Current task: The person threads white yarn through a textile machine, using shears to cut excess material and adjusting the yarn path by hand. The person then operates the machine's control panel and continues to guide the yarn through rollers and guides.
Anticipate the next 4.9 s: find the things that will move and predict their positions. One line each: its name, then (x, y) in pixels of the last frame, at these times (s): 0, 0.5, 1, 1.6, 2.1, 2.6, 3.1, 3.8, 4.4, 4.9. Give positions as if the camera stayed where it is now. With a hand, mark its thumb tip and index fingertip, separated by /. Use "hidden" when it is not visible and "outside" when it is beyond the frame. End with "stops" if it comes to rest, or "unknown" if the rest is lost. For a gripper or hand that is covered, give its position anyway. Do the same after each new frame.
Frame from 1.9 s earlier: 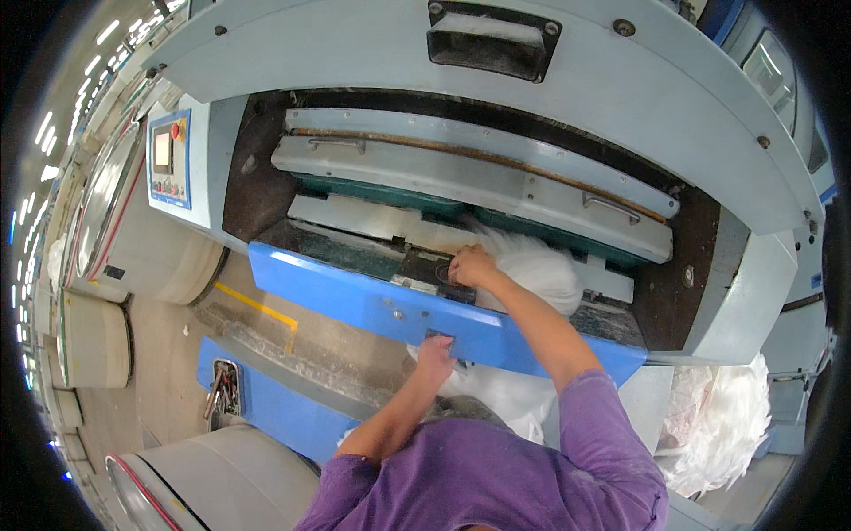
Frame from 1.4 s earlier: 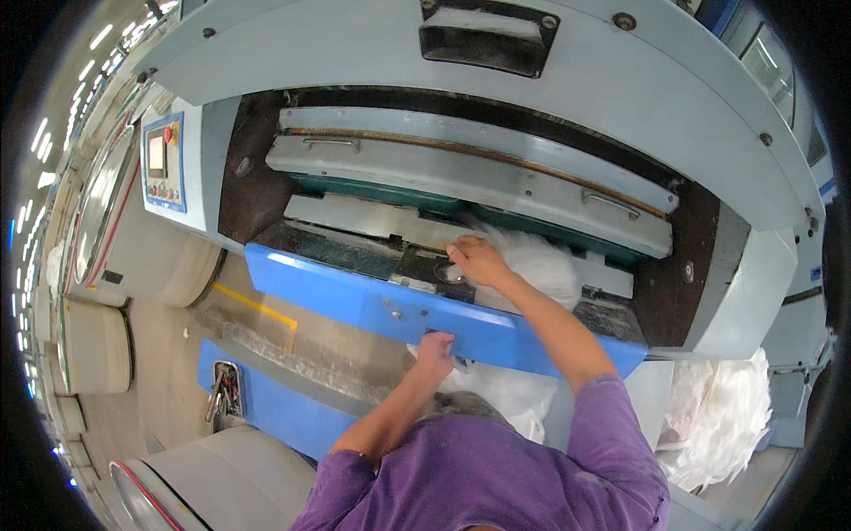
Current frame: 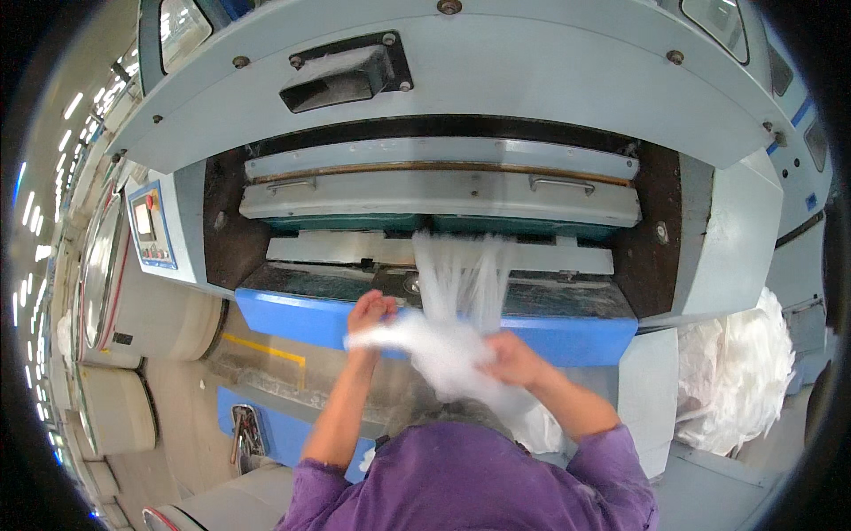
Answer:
fluffy white cotton web: (452, 348) (573, 381) (555, 469) (498, 324) (435, 314) (445, 324) (490, 438) (457, 364) (399, 278) (471, 307)
left hand: (383, 303)/(382, 295) (513, 324)/(524, 317) (428, 317)/(438, 328) (469, 354)/(472, 357) (367, 257)/(374, 263) (437, 335)/(451, 341) (442, 231)/(447, 236) (429, 319)/(445, 314) (407, 250)/(415, 257) (452, 349)/(465, 361)
right hand: (473, 368)/(467, 361) (597, 424)/(598, 410) outside/(588, 529) (507, 308)/(550, 289) (403, 254)/(412, 249) (423, 346)/(434, 321) (533, 524)/(548, 517) (475, 269)/(518, 254) (387, 304)/(393, 295) (467, 378)/(481, 358)

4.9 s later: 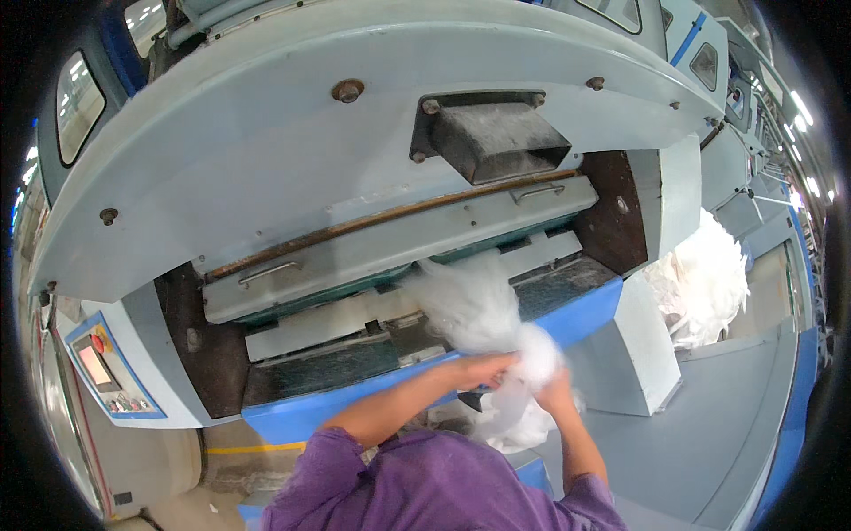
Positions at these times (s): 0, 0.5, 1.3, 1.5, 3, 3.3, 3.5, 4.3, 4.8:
fluffy white cotton web: (495, 325) (565, 361) (532, 308) (511, 323) (516, 314) (538, 321) (556, 329) (527, 338) (518, 328)
left hand: (514, 366)/(522, 371) (418, 262)/(416, 266) (511, 362)/(506, 359) (461, 366)/(457, 373) (552, 341)/(563, 336) (602, 335)/(608, 334) (644, 350)/(645, 351) (482, 370)/(486, 377) (461, 373)/(460, 363)
right hand: (530, 383)/(531, 362) (652, 441)/(668, 425) (434, 292)/(450, 279) (434, 313)/(432, 312) (561, 345)/(576, 324) (603, 339)/(616, 319) (647, 342)/(659, 324) (511, 322)/(508, 319) (437, 315)/(442, 310)

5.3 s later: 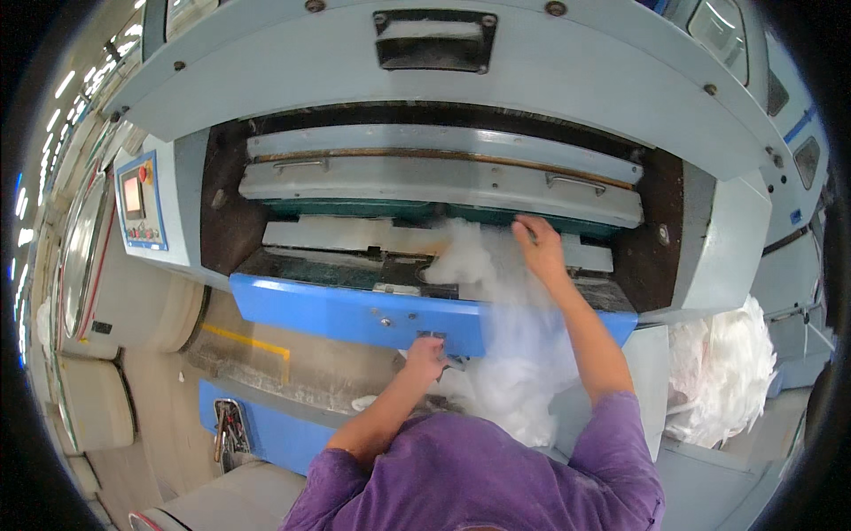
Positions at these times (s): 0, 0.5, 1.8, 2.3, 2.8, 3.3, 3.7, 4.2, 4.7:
fluffy white cotton web: (516, 332) (503, 341) (490, 390) (512, 413) (498, 399) stops
left hand: (439, 347)/(441, 341) (388, 333)/(388, 324) (384, 288)/(389, 274) (407, 265)/(403, 231) (317, 179)/(319, 171) (397, 367)/(419, 334) (357, 366)/(370, 358) (298, 337)/(298, 342) (306, 352)/(308, 351)
right hand: (518, 231)/(522, 222) (501, 284)/(516, 273) (439, 300)/(451, 304) (545, 469)/(565, 469) (494, 484)/(510, 493) (396, 384)/(414, 360) (527, 439)/(554, 441) (438, 423)/(459, 424) (411, 359)/(443, 364)

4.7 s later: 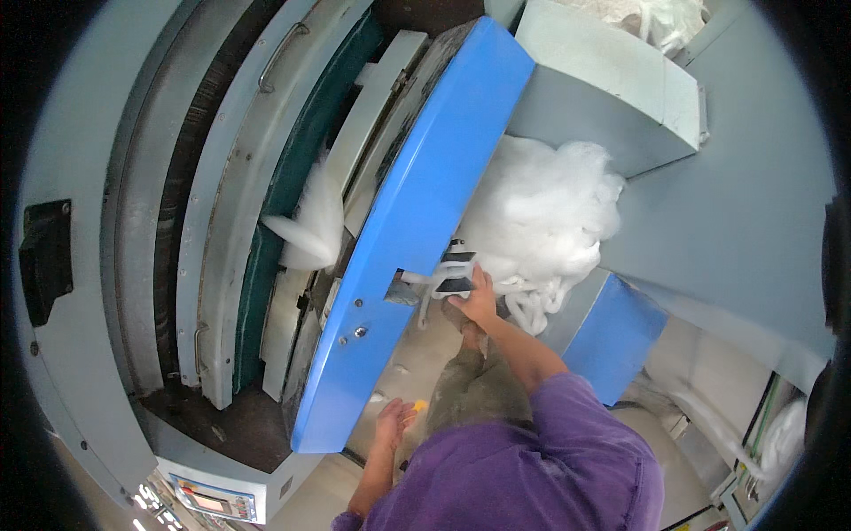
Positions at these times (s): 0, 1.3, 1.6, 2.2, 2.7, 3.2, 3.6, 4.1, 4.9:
white rope-like cotton sliver: (432, 281) (482, 320) (500, 361) (410, 466) (473, 494) outside hidden hidden hidden
left hand: (398, 405)/(400, 399) (491, 332)/(499, 338) (520, 350)/(539, 347) (452, 416)/(489, 409) (521, 430)/(547, 422) (652, 471)/(654, 466) (724, 516)/(723, 500) (766, 471)/(766, 459) (767, 452)/(768, 411)
right hand: (451, 298)/(472, 265) (654, 260)/(661, 257) (515, 353)/(530, 335) (458, 416)/(486, 399) (507, 448)/(542, 434) (653, 468)/(670, 453) (716, 509)/(740, 485) unknown

